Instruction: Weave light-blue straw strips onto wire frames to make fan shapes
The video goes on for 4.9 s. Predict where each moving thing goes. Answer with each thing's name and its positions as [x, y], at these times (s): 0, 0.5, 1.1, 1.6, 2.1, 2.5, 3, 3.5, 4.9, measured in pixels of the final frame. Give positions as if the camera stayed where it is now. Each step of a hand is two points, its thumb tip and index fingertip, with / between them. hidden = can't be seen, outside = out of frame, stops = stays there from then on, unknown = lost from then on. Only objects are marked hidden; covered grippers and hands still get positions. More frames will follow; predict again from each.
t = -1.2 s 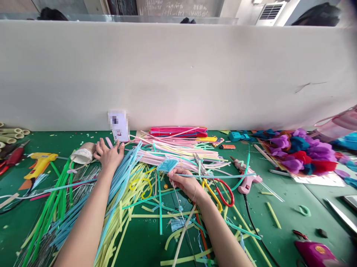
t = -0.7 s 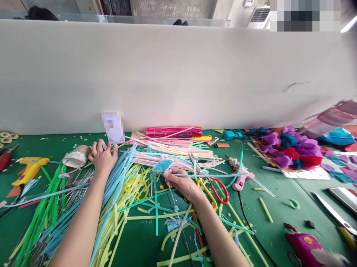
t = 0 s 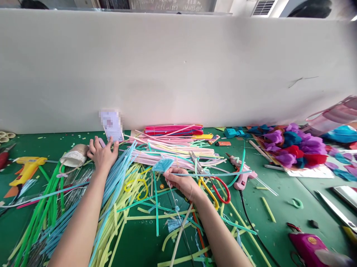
left hand: [117, 143]/[112, 138] [115, 142]/[110, 138] [112, 140]/[107, 135] [114, 139]/[109, 133] [122, 141]/[119, 132] [117, 144]/[114, 144] [120, 142]/[116, 141] [123, 142]/[118, 144] [161, 168]/[160, 170]

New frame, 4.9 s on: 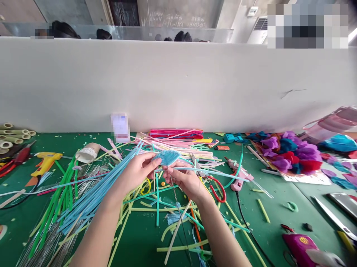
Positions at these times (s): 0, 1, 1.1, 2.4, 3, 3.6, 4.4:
wire fan frame with light-blue weaving: [168, 158] [169, 157] [168, 157] [164, 162] [166, 163] [167, 165] [166, 184]
left hand: [164, 162]/[162, 165] [165, 169]/[167, 168] [165, 169]/[166, 168] [156, 165]/[155, 170] [158, 167]/[157, 171] [161, 169]/[158, 172] [160, 189]/[159, 192]
right hand: [169, 168]/[167, 171] [171, 165]/[170, 172] [170, 165]/[169, 173] [192, 163]/[186, 156] [187, 166]/[179, 160] [177, 170]/[173, 159] [189, 166]/[186, 159]

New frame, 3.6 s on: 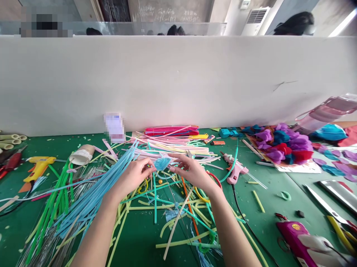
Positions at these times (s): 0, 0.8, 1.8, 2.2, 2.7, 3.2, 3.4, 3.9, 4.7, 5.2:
wire fan frame with light-blue weaving: [162, 163] [163, 182] [164, 196] [164, 196] [167, 195] [166, 194] [165, 194] [164, 195] [162, 186] [161, 188]
left hand: [156, 168]/[154, 171] [157, 187]/[156, 190] [157, 197]/[157, 197] [162, 201]/[159, 199] [163, 201]/[169, 196] [162, 199]/[165, 199] [160, 197]/[162, 198] [161, 198]/[161, 196] [146, 190]/[145, 191] [144, 190]/[143, 190]
right hand: [172, 167]/[169, 156] [184, 162]/[181, 156] [171, 194]/[172, 201] [171, 191]/[171, 190] [174, 193]/[169, 193] [169, 195]/[169, 194] [167, 197]/[165, 199] [164, 199]/[164, 198] [179, 190]/[176, 190] [172, 198]/[170, 197]

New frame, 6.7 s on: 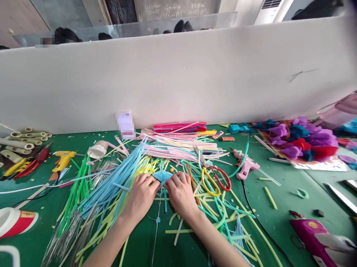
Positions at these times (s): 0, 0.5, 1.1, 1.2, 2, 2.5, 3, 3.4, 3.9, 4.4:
wire fan frame with light-blue weaving: [162, 177] [164, 179] [154, 155] [155, 154] [151, 152] [153, 151] [152, 153] [152, 157] stops
left hand: [159, 187]/[160, 188] [155, 185]/[156, 187] [149, 158]/[145, 144] [155, 160]/[153, 155] [159, 159]/[155, 149] [159, 161]/[157, 149] [159, 155]/[158, 151] [161, 159]/[162, 157] [163, 159]/[164, 160] [163, 157]/[165, 156]
right hand: [168, 184]/[168, 186] [168, 188]/[166, 189] [165, 166]/[165, 169] [167, 162]/[167, 166] [173, 151]/[173, 153] [178, 149]/[179, 141] [171, 151]/[169, 156] [167, 152]/[167, 156] [163, 157]/[168, 156] [164, 155]/[166, 156]

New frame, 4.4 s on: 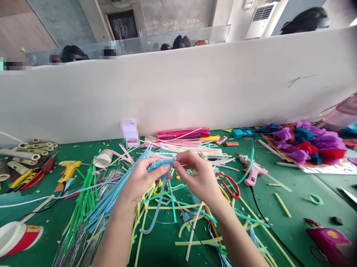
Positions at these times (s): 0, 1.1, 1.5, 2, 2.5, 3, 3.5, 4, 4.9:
wire fan frame with light-blue weaving: [161, 165] [170, 162] [171, 163] [170, 166] [172, 167] [162, 158] [174, 143] [181, 153] [180, 148]
left hand: [172, 165]/[173, 163] [173, 179]/[171, 164] [176, 175]/[173, 161] [180, 177]/[174, 161] [180, 181]/[176, 163] [169, 170]/[164, 154] [158, 167]/[162, 153] [168, 171]/[167, 154] [148, 172]/[159, 164]
right hand: [173, 163]/[175, 164] [183, 153]/[185, 162] [177, 166]/[182, 172] [174, 173]/[179, 178] [177, 174]/[182, 179] [190, 158]/[177, 155] [202, 146]/[191, 144] [190, 153]/[190, 160] [188, 149]/[188, 144]

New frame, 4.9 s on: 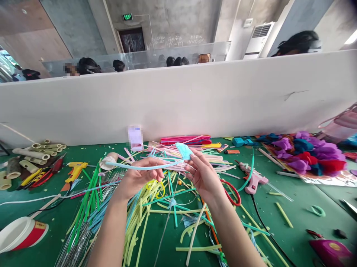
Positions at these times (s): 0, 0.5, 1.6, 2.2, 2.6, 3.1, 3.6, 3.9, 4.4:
wire fan frame with light-blue weaving: [183, 152] [170, 159] [192, 155] [185, 159] [184, 159] [182, 159] [176, 161] [184, 159] [185, 159]
left hand: [155, 172]/[164, 166] [153, 183]/[157, 171] [149, 168]/[150, 167] [158, 179]/[161, 180] [152, 168]/[154, 148] [150, 168]/[152, 167] [147, 153]/[139, 150] [156, 158]/[151, 154] [145, 149]/[165, 154]
right hand: [190, 154]/[190, 149] [179, 160]/[178, 155] [191, 153]/[190, 154] [183, 156]/[182, 158] [183, 157]/[182, 159] [184, 157]/[183, 160] [176, 160]/[175, 162] [183, 156]/[183, 157] [185, 157]/[183, 158]

